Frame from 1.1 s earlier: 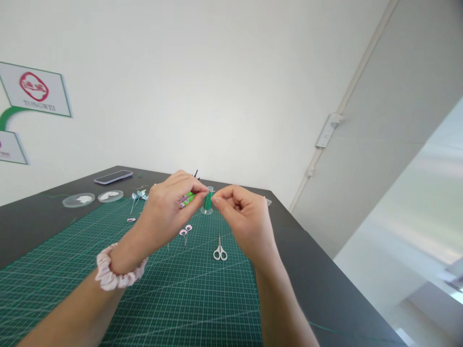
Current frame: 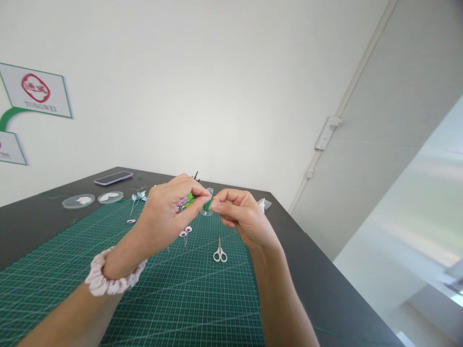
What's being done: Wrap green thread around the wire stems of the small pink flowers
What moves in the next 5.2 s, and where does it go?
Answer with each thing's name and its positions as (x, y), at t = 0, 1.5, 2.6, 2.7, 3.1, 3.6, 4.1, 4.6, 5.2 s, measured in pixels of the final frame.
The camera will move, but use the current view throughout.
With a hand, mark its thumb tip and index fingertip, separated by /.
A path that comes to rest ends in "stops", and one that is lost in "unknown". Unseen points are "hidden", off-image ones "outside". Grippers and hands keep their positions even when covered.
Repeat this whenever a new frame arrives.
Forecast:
thin wire stem with small pale petal: (212, 197) (220, 210) (207, 191) (207, 192) (218, 206) (213, 200) (207, 190) (215, 204) (217, 206)
green thread strand: (211, 204) (221, 207) (204, 201) (208, 201) (219, 201) (211, 205) (204, 202) (217, 200) (218, 207)
left hand: (206, 194)/(207, 204) (215, 208)/(221, 219) (199, 191)/(201, 199) (200, 192)/(202, 200) (212, 203)/(214, 211) (205, 197)/(208, 206) (199, 190)/(201, 198) (211, 202)/(211, 211) (210, 202)/(212, 211)
right hand: (209, 203)/(215, 210) (219, 204)/(221, 211) (207, 203)/(206, 215) (212, 204)/(209, 214) (221, 197)/(220, 207) (209, 201)/(213, 208) (205, 202)/(208, 213) (220, 199)/(219, 211) (215, 203)/(219, 210)

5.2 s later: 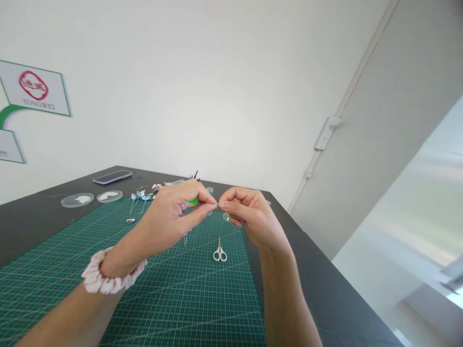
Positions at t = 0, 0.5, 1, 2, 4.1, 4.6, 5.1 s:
thin wire stem with small pale petal: (218, 205) (211, 192) (211, 198) (215, 201) (198, 181) (211, 190) (216, 178)
green thread strand: (219, 206) (207, 204) (211, 201) (216, 203) (282, 333) outside outside
left hand: (211, 202)/(212, 211) (203, 192)/(205, 199) (209, 197)/(210, 206) (209, 197)/(211, 207) (197, 183)/(196, 187) (213, 195)/(209, 199) (218, 181)/(215, 187)
right hand: (216, 203)/(220, 209) (205, 204)/(211, 213) (214, 201)/(213, 214) (214, 199)/(218, 207) unknown

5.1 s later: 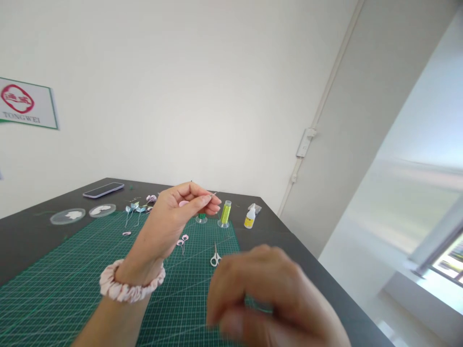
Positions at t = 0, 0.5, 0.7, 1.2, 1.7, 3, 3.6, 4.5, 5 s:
thin wire stem with small pale petal: (213, 194) (210, 192) (207, 190) (199, 187) (204, 191) (211, 196) (208, 200) (217, 203) (202, 191)
green thread strand: (275, 311) (283, 313) (282, 307) (201, 195) (205, 199) (216, 203) (206, 205) (219, 203) (201, 201)
left hand: (214, 196)/(212, 200) (207, 191)/(206, 195) (206, 187)/(203, 190) (198, 182)/(198, 184) (200, 190)/(204, 194) (204, 195)/(206, 204) (204, 195)/(207, 203) (211, 199)/(213, 209) (197, 187)/(201, 195)

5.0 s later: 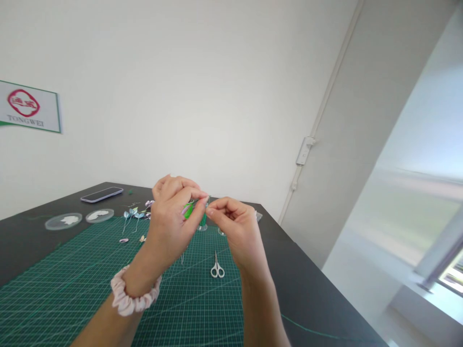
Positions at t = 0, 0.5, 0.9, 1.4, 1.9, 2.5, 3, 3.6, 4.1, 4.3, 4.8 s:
thin wire stem with small pale petal: (208, 198) (222, 210) (222, 213) (207, 199) (216, 205) (219, 217) (209, 199) (215, 206) (219, 220) (216, 208) (207, 197)
green thread strand: (207, 208) (224, 206) (222, 209) (208, 207) (219, 204) (220, 216) (210, 207) (218, 204) (221, 219) (216, 213) (208, 205)
left hand: (203, 194)/(206, 202) (213, 205)/(216, 215) (214, 208)/(218, 218) (201, 195)/(205, 202) (207, 204)/(211, 211) (212, 211)/(215, 222) (202, 196)/(205, 204) (207, 204)/(210, 213) (214, 214)/(216, 225) (211, 205)/(212, 216) (201, 194)/(203, 203)
right hand: (206, 210)/(207, 217) (227, 205)/(222, 214) (221, 205)/(222, 212) (209, 206)/(210, 211) (221, 205)/(217, 213) (218, 212)/(220, 219) (210, 205)/(211, 212) (221, 205)/(216, 214) (220, 215)/(223, 222) (216, 211)/(220, 217) (208, 204)/(210, 213)

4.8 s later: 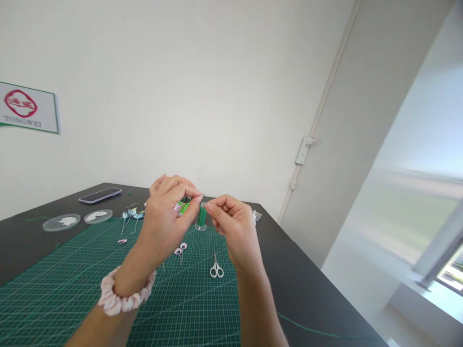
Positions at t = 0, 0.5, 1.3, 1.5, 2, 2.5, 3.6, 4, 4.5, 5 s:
thin wire stem with small pale petal: (204, 197) (216, 210) (213, 204) (206, 198) (216, 209) (221, 220) (215, 205) (219, 218) (212, 203) (207, 198)
green thread strand: (205, 205) (220, 206) (209, 213) (205, 207) (218, 205) (221, 216) (217, 205) (220, 214) (213, 208) (210, 207)
left hand: (198, 194)/(201, 203) (207, 206)/(210, 215) (207, 201)/(208, 212) (200, 195)/(203, 204) (208, 206)/(211, 214) (215, 216)/(217, 226) (207, 202)/(210, 211) (211, 212)/(213, 224) (205, 200)/(208, 211) (201, 196)/(204, 204)
right hand: (205, 204)/(207, 213) (221, 206)/(220, 214) (208, 210)/(213, 215) (203, 205)/(207, 214) (220, 206)/(215, 215) (220, 213)/(222, 222) (219, 207)/(215, 217) (220, 210)/(221, 219) (213, 206)/(217, 212) (212, 207)/(210, 218)

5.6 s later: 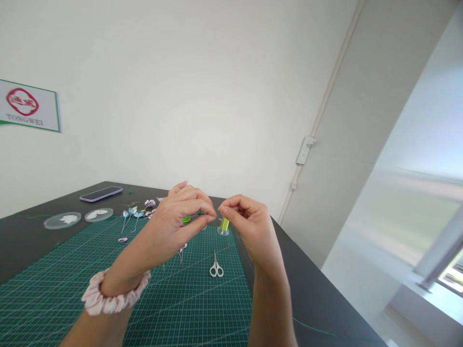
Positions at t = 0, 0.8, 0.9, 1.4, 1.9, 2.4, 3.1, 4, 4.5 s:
thin wire stem with small pale petal: (218, 217) (205, 196) (205, 196) (214, 208) (218, 215) (211, 204) (209, 201) (215, 218) (206, 197)
green thread strand: (219, 210) (204, 207) (203, 207) (215, 206) (218, 212) (210, 213) (210, 209) (216, 213) (203, 207)
left hand: (210, 212)/(214, 223) (199, 194)/(202, 203) (199, 194)/(202, 202) (207, 206)/(210, 214) (211, 211)/(213, 222) (205, 201)/(207, 213) (202, 199)/(204, 208) (209, 213)/(210, 224) (200, 195)/(202, 205)
right hand: (218, 208)/(219, 216) (202, 207)/(206, 215) (203, 207)/(205, 217) (218, 207)/(215, 218) (216, 208)/(218, 217) (209, 211)/(213, 217) (212, 210)/(212, 221) (215, 210)/(217, 218) (203, 207)/(206, 216)

